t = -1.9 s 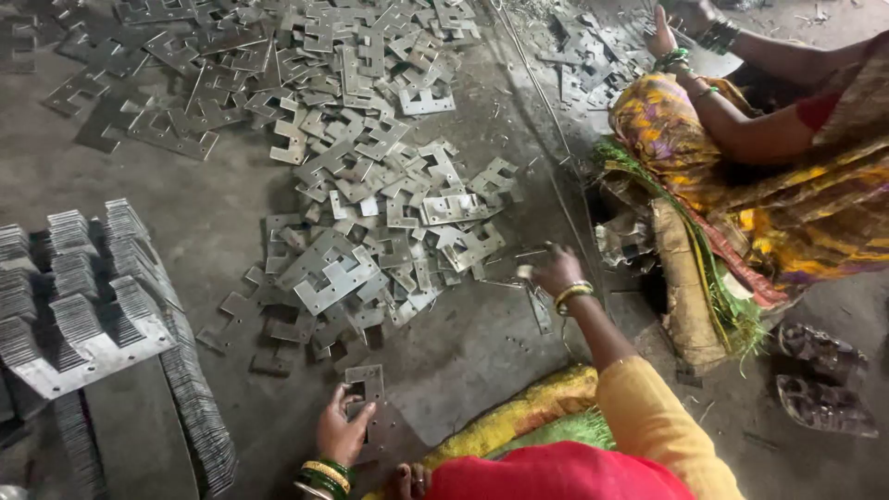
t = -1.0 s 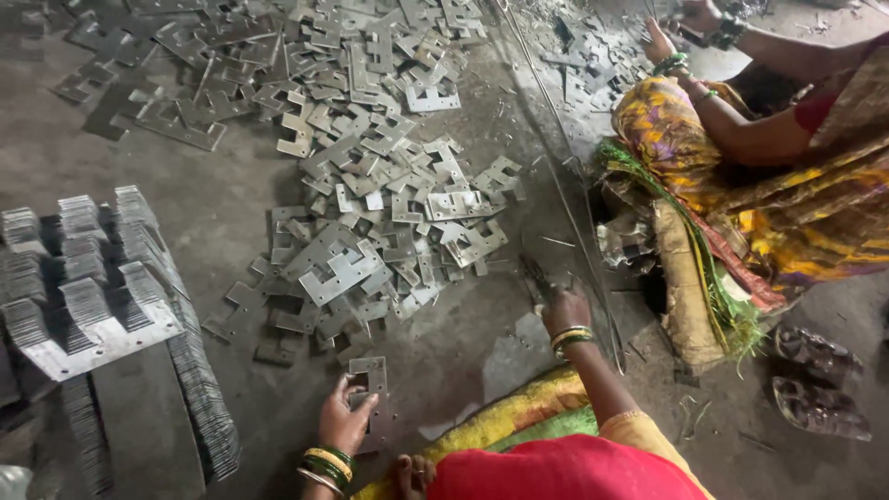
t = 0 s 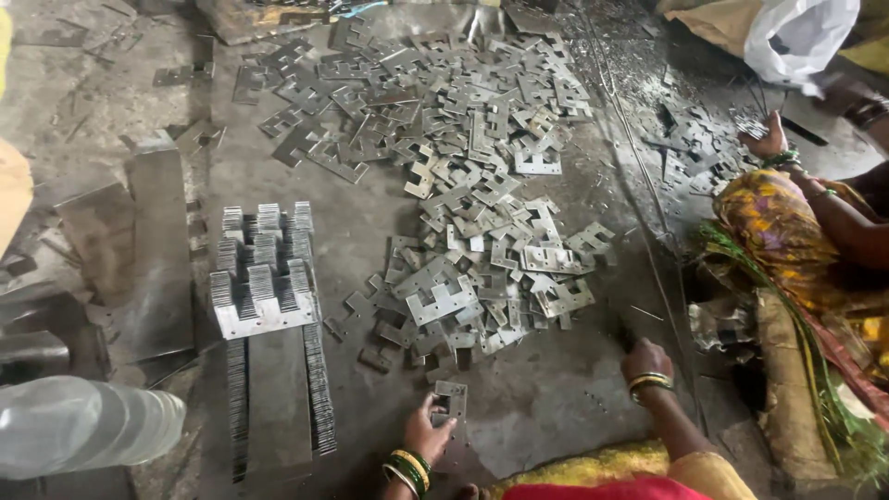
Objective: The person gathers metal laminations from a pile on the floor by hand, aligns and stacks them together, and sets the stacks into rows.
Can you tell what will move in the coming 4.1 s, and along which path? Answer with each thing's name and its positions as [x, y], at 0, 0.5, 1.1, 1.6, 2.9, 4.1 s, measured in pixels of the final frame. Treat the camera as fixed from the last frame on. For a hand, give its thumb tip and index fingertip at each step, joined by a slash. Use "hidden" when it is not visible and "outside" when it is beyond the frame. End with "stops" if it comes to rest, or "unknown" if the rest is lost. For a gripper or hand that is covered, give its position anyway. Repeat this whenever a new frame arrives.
stack of E-shaped metal laminations: [449, 410] [456, 402] [455, 405] [453, 426] [497, 330] [513, 368]
shiny E-shaped metal lamination: [550, 260] [550, 260] [550, 260] [550, 260] [550, 260] [569, 283]
left hand: [454, 420]/[437, 393] [464, 419]/[443, 387] [458, 410]/[438, 381] [456, 410]/[444, 386] [504, 322]/[493, 295] [518, 359]/[490, 330]
right hand: [639, 350]/[641, 349] [527, 322]/[531, 323] [455, 273]/[431, 228] [638, 371]/[615, 340] [599, 358]/[593, 341] [573, 291]/[569, 277]

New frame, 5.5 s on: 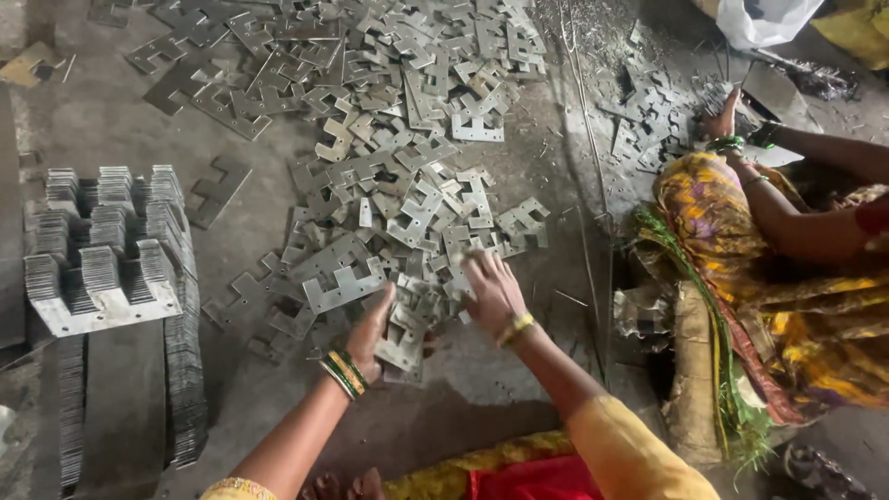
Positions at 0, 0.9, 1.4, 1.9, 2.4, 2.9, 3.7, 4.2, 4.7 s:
stack of E-shaped metal laminations: [407, 333] [420, 336] [420, 343] [405, 341] [402, 355] [402, 353] [397, 348] [392, 353] [381, 347]
left hand: [390, 287]/[421, 300] [393, 297]/[424, 305] [399, 306]/[434, 313] [379, 304]/[418, 316] [386, 308]/[422, 322] [386, 310]/[412, 311] [383, 324]/[398, 321] [351, 308]/[364, 299] [352, 313]/[361, 304]
right hand: [459, 292]/[459, 263] [500, 319]/[489, 282] [482, 320]/[490, 302] [494, 325]/[492, 308] [475, 299]/[479, 276] [474, 322]/[478, 308] [469, 320]/[473, 303] [474, 345]/[475, 315] [435, 318]/[430, 285]

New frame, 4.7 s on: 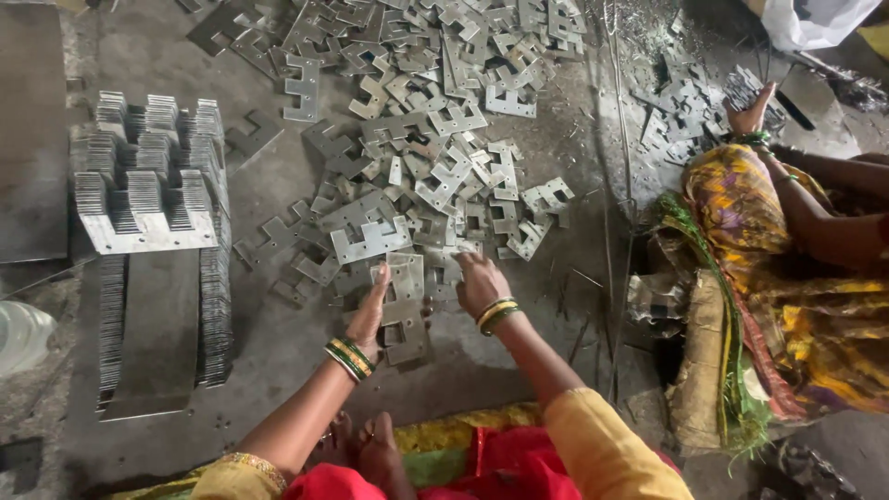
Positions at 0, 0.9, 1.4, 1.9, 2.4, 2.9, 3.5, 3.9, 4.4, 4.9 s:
stack of E-shaped metal laminations: [404, 308] [382, 321] [355, 327] [339, 335] [312, 309] [311, 315] [300, 306] [304, 313] [294, 307] [291, 305]
left hand: [382, 272]/[386, 265] [369, 284]/[388, 288] [345, 292]/[371, 300] [308, 281]/[355, 289] [297, 281]/[311, 279] [279, 278]/[292, 271] [269, 263]/[305, 271] [282, 273]/[308, 272] [257, 270]/[301, 276] [268, 284]/[302, 284]
right hand: [457, 288]/[455, 254] [439, 301]/[428, 282] [459, 319]/[461, 295] [383, 261]/[382, 229] [393, 260]/[377, 247] [376, 218]/[355, 206] [374, 232]/[366, 228] [381, 244]/[360, 227] [336, 242]/[324, 213] [402, 285]/[390, 264]

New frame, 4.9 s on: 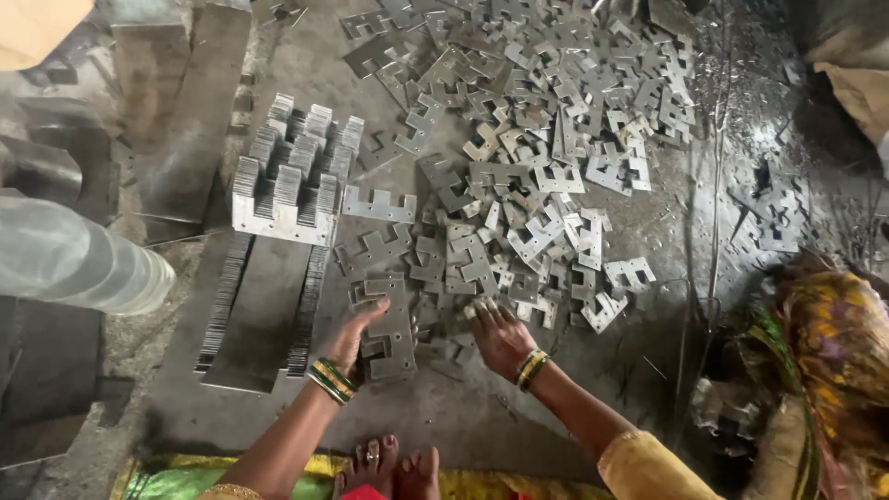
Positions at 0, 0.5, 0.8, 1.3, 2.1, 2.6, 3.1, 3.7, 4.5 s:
stack of E-shaped metal laminations: [388, 328] [395, 334] [398, 323] [400, 324] [397, 328] [386, 351] [314, 301] [266, 344] [279, 341]
left hand: [376, 303]/[400, 309] [395, 311]/[407, 312] [393, 303]/[401, 299] [388, 294]/[411, 303] [384, 297]/[409, 300] [357, 303]/[388, 299] [293, 333]/[278, 291] [219, 310]/[230, 300] [240, 372]/[252, 311]
right hand: [483, 333]/[476, 310] [469, 281]/[484, 253] [478, 292]/[501, 270] [455, 276]/[467, 250] [437, 320]/[470, 289] [449, 324]/[433, 321] [328, 345]/[376, 270] [294, 363]/[319, 286] [282, 373]/[325, 298]

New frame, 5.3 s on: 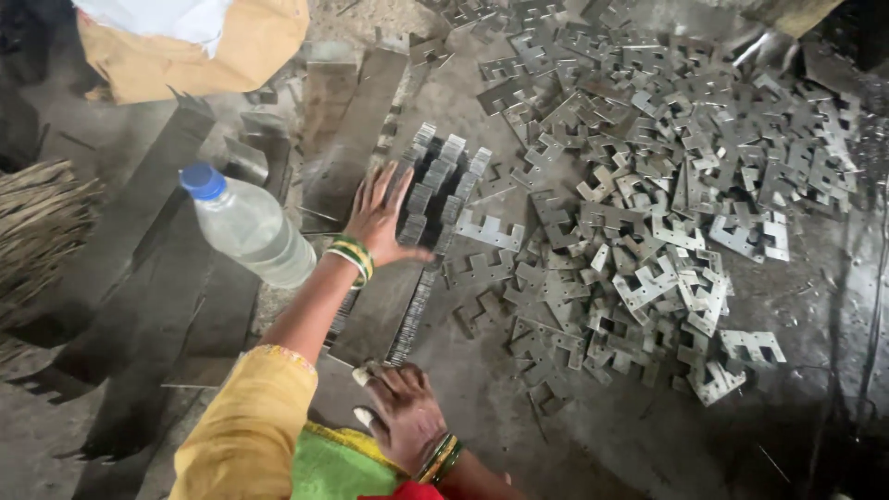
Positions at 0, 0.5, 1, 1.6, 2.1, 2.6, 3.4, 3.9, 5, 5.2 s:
second stack of E-shaped metal laminations: hidden hidden hidden [492, 312] [505, 348] [502, 365] [486, 356] [470, 351] [495, 363] [489, 368]
left hand: [429, 260]/[406, 167] [460, 191]/[429, 144] [528, 267]/[521, 243] [495, 293]/[492, 281] [512, 345]/[507, 327] [513, 339]/[504, 333] [482, 322]/[490, 320] [481, 326]/[477, 325] [483, 314]/[514, 349] [478, 318]/[505, 348]
right hand: [365, 413]/[360, 371] [384, 411]/[375, 374] [547, 392]/[553, 366] [549, 396]/[562, 357] [559, 421]/[580, 387] [571, 413]/[571, 400] [535, 353]/[543, 325] [537, 373]/[520, 357] [520, 270]/[529, 241] [517, 256]/[526, 224]

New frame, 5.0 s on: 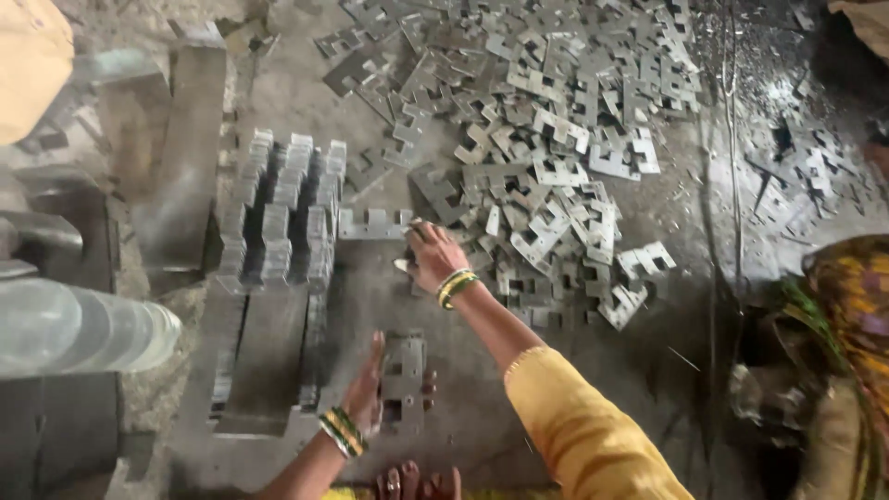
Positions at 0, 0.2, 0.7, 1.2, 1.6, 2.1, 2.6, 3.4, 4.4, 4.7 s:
second stack of E-shaped metal laminations: [404, 382] [401, 387] [405, 379] [405, 361] [393, 359] [398, 342] [425, 374] [422, 384] [441, 390] [440, 392]
grey E-shaped metal lamination: [376, 225] [378, 229] [408, 312] hidden hidden hidden hidden hidden hidden hidden
dark E-shaped metal lamination: [436, 192] [436, 192] [436, 192] [436, 192] [443, 215] [418, 323] hidden hidden hidden hidden
left hand: [376, 334]/[422, 358] [373, 339]/[415, 356] [375, 337]/[379, 332] [373, 326]/[397, 327] [359, 316]/[401, 326] [354, 312]/[366, 315] [427, 356]/[421, 335] [400, 337]/[440, 348] [409, 340]/[412, 340] [405, 340]/[410, 335]
right hand: [408, 267]/[409, 233] [402, 252]/[403, 214] [447, 344]/[438, 307] [459, 282]/[468, 251] [437, 246]/[455, 217] [460, 336]/[453, 300] [504, 407]/[520, 387] [506, 337]/[531, 319] [526, 386]/[540, 371] [504, 360]/[525, 339]

